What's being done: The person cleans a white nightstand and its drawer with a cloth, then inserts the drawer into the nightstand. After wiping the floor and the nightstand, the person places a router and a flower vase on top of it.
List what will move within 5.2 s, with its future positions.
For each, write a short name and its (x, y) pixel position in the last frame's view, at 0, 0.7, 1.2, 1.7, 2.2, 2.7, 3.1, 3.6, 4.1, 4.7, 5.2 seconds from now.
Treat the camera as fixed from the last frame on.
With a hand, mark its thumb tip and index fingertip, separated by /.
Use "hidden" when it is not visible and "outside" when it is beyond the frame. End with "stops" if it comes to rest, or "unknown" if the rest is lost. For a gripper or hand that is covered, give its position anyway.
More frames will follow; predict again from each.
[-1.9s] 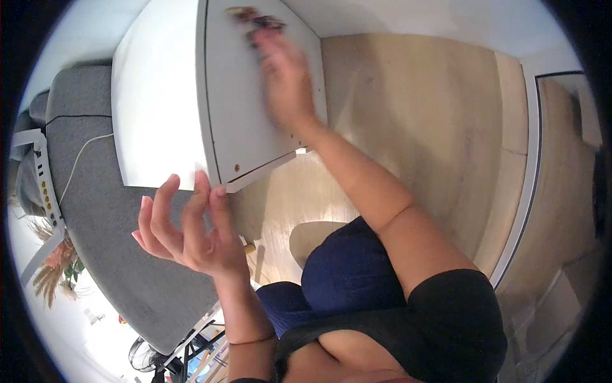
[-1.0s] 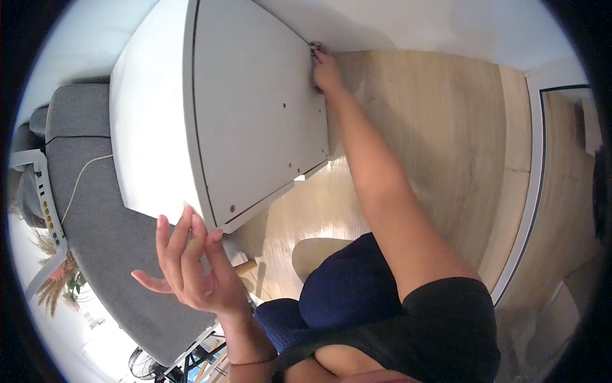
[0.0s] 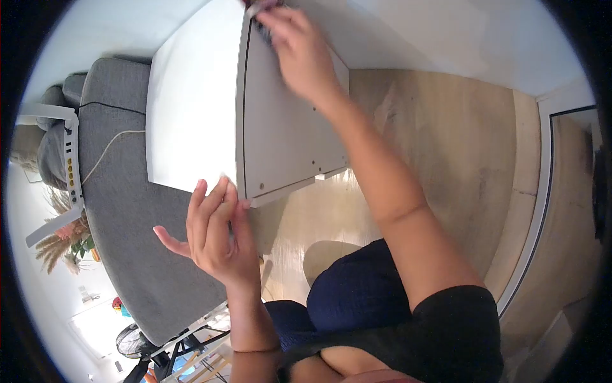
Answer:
multicolored cleaning cloth: (262, 11) (323, 134) (342, 59) (349, 193) (234, 213) (227, 270) (164, 293) (133, 364) (125, 335) (139, 317) (139, 317)
white PLDT router: (73, 165) (73, 165) (73, 165) (73, 165) (73, 165) (73, 165) (73, 165) (73, 165) (73, 165) (73, 165) (88, 152)
left hand: (240, 198)/(236, 189) (234, 198)/(237, 191) (235, 200)/(236, 189) (233, 199)/(232, 195) (234, 262)/(224, 261) (222, 305)/(208, 296) (160, 339)/(158, 337) (108, 376)/(102, 353) (112, 350)/(110, 339) (57, 283)/(55, 272) (58, 147)/(75, 148)
right hand: (276, 38)/(262, 17) (321, 159)/(318, 141) (341, 78)/(340, 60) (352, 191)/(345, 184) (230, 254)/(210, 248) (216, 283)/(209, 277) (149, 315)/(140, 300) (95, 362)/(102, 356) (115, 346)/(116, 339) (76, 255)/(85, 251) (66, 160)/(82, 143)

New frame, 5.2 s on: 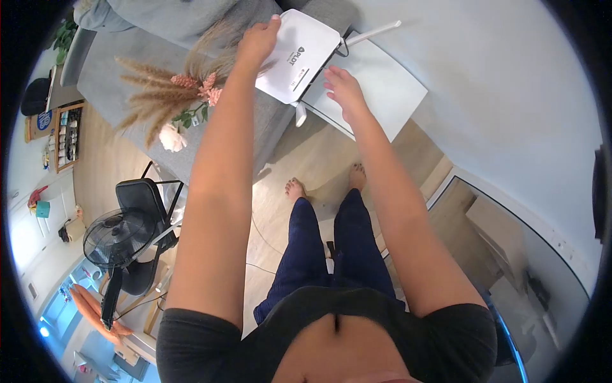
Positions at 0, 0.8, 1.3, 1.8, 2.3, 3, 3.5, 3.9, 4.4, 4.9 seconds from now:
white PLDT router: (296, 56) (296, 56) (320, 69) (369, 108) (363, 106) (366, 98) stops
white vase with flowers and pampas grass: (199, 101) (199, 101) (199, 101) (199, 101) (199, 101) (199, 101) (199, 101) (199, 101) (199, 101) (217, 84)
left hand: (278, 18)/(268, 28) (269, 18)/(262, 30) (295, 36)/(288, 55) (341, 118)/(347, 119) (338, 116)/(344, 121) (343, 103)/(344, 112) (341, 104)/(344, 112) (338, 115)/(332, 115) (203, 156)/(196, 152) (170, 160)/(172, 155)
right hand: (326, 72)/(329, 68) (331, 69)/(331, 69) (354, 61)/(349, 59) (383, 86)/(374, 81) (375, 90)/(364, 83) (381, 82)/(368, 75) (381, 79)/(371, 74) (382, 73)/(387, 74) (223, 156)/(222, 145) (202, 100)/(214, 72)

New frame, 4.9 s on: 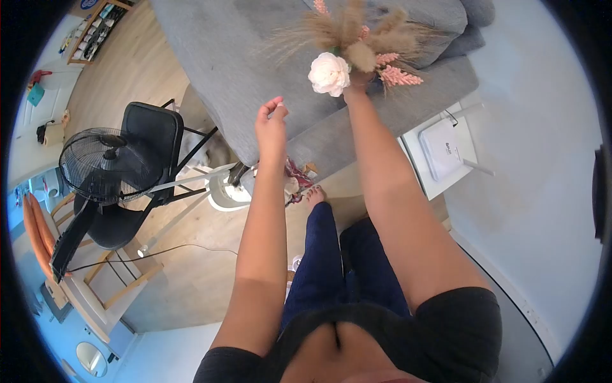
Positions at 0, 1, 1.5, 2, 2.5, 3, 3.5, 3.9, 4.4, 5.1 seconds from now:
white vase with flowers and pampas grass: (360, 65) (355, 66) (446, 117) (534, 183) (507, 154) (484, 141) (484, 139) (483, 136) (489, 145) (486, 141)
left hand: (283, 104)/(282, 99) (320, 92)/(313, 81) (429, 141)/(435, 92) (529, 196)/(538, 171) (500, 153)/(501, 142) (471, 137)/(477, 132) (473, 139)/(480, 134) (476, 141)/(479, 132) (472, 139)/(477, 129) (482, 143)/(483, 137)
right hand: (326, 67)/(353, 50) (337, 72)/(350, 63) (461, 123)/(465, 93) (533, 186)/(538, 169) (504, 151)/(505, 154) (479, 136)/(485, 143) (482, 135)/(486, 142) (476, 134)/(483, 141) (480, 148)/(488, 149) (470, 142)/(488, 142)

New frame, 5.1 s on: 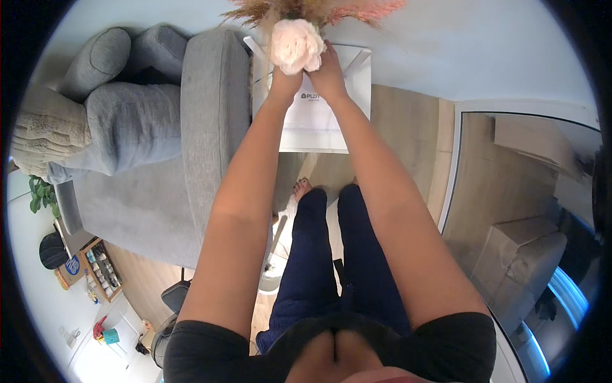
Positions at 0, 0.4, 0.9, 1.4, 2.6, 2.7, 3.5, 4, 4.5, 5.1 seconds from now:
left hand: (304, 56)/(301, 47) (313, 56)/(310, 46) (274, 106)/(267, 85) (269, 108)/(261, 92) (264, 118)/(257, 98) (262, 122)/(255, 102) (256, 134)/(250, 115) (275, 134)/(262, 115) (272, 149)/(263, 140) (280, 255)/(280, 250)
right hand: (304, 67)/(316, 37) (302, 57)/(318, 38) (351, 98)/(358, 85) (349, 103)/(345, 91) (320, 121)/(319, 110) (304, 121)/(304, 112) (297, 194)/(273, 182) (319, 146)/(310, 130) (315, 157)/(312, 144) (267, 258)/(249, 258)

